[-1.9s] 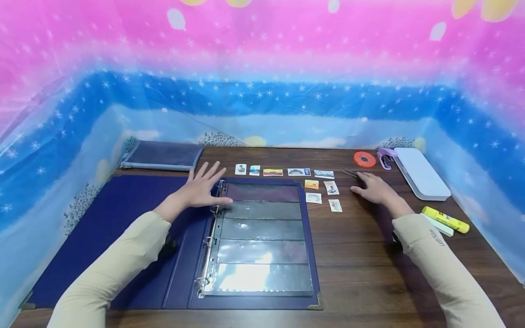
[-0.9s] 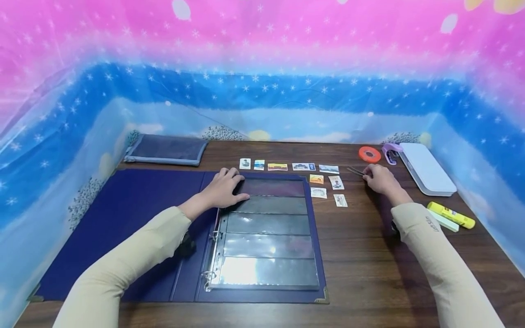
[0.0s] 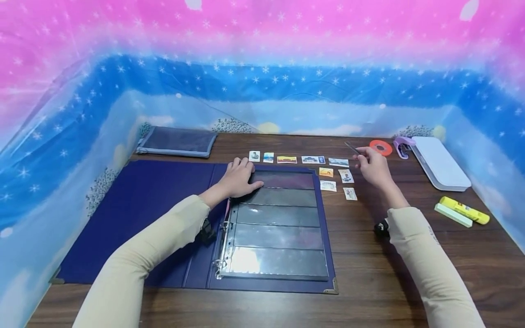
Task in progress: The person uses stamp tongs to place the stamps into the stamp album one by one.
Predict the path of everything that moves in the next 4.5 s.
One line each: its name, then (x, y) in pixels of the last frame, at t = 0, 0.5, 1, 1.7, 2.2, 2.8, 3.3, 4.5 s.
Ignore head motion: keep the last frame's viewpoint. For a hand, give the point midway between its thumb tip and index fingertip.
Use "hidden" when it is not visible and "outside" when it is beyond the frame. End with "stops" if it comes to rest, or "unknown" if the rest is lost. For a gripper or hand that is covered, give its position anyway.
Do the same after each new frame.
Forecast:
metal stamp tongs: (354, 149) (343, 150) (343, 155) (360, 173) (354, 174) (354, 175) (354, 160) (271, 165)
white stamp with a dark and pink figure: (346, 176) (346, 176) (346, 176) (346, 176) (346, 176) (345, 180) (340, 164) (260, 171)
right hand: (349, 153) (337, 152) (338, 157) (353, 172) (348, 172) (348, 173) (348, 159) (270, 166)

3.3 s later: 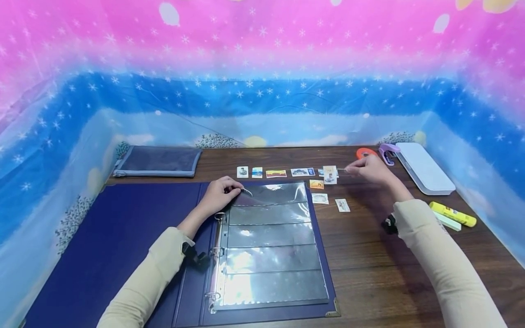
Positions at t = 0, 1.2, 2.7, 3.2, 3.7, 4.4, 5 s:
metal stamp tongs: (343, 169) (260, 179) (259, 190) stops
white stamp with a dark and pink figure: (330, 175) (248, 186) (248, 195) stops
right hand: (337, 169) (259, 180) (258, 190) stops

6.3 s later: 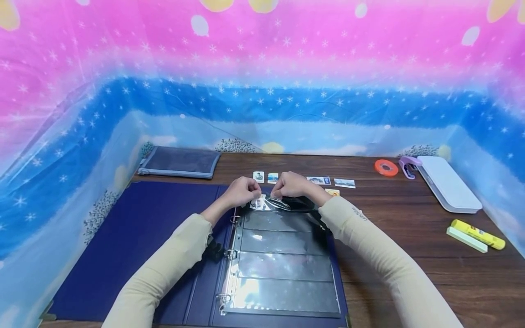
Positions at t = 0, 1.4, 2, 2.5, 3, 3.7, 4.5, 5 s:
metal stamp tongs: (270, 198) (282, 173) (281, 173) (283, 190) (283, 196) (283, 195) (273, 174) (268, 174)
white and blue landscape stamp: (272, 178) (272, 178) (272, 178) (274, 195) (275, 203) stops
right hand: (267, 195) (279, 172) (279, 172) (280, 188) (280, 194) (280, 193) (269, 171) (264, 171)

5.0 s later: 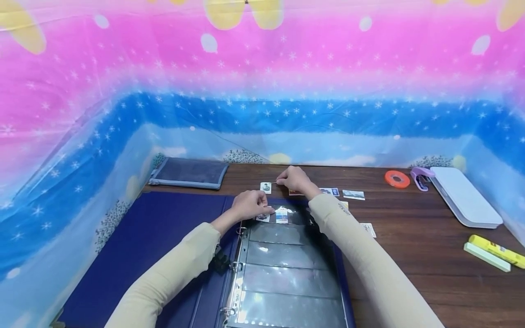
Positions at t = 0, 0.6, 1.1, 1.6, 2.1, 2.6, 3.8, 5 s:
metal stamp tongs: (275, 183) (276, 184) (298, 178) (307, 189) (307, 187) (309, 201) (315, 194) (377, 220)
white stamp with a dark green figure: (266, 188) (266, 189) (286, 185) (296, 197) (297, 195) (300, 210) (301, 216) (301, 216)
right hand: (271, 180) (273, 181) (293, 176) (304, 185) (305, 183) (305, 196) (311, 191) (370, 216)

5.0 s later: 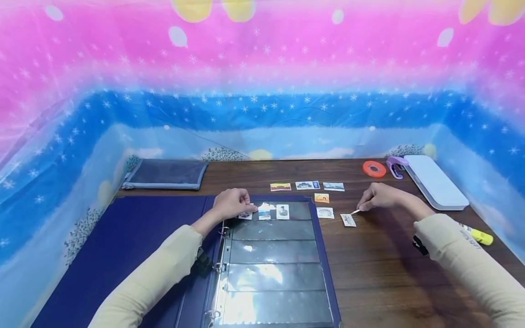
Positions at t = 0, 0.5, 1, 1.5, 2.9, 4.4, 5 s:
metal stamp tongs: (356, 211) (355, 212) (355, 209) (322, 181) (307, 186) (306, 201) (311, 196)
white stamp with a pale brown picture: (348, 220) (347, 221) (346, 218) (311, 187) (296, 195) (299, 212) (297, 211)
left hand: (248, 205) (249, 205) (248, 205) (248, 205) (281, 204) stops
right hand: (350, 207) (349, 208) (348, 204) (319, 179) (304, 185) (300, 197) (308, 192)

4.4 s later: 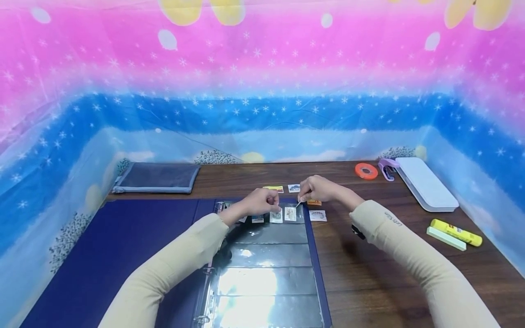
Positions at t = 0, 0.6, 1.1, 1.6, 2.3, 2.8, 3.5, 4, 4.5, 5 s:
metal stamp tongs: (299, 203) (304, 198) (329, 205) (330, 209) (330, 210) (323, 192) (265, 206) (261, 216) (257, 219) (255, 222)
wide white stamp with a gray arch: (317, 215) (317, 215) (317, 215) (318, 216) (319, 215) (309, 197) (253, 213) (248, 223) (245, 228) (242, 231)
left hand: (273, 207) (270, 206) (241, 228) (233, 231) (236, 230) (235, 231) (236, 221) stops
right hand: (292, 199) (300, 194) (325, 200) (325, 205) (325, 205) (317, 190) (262, 202) (258, 210) (254, 214) (252, 217)

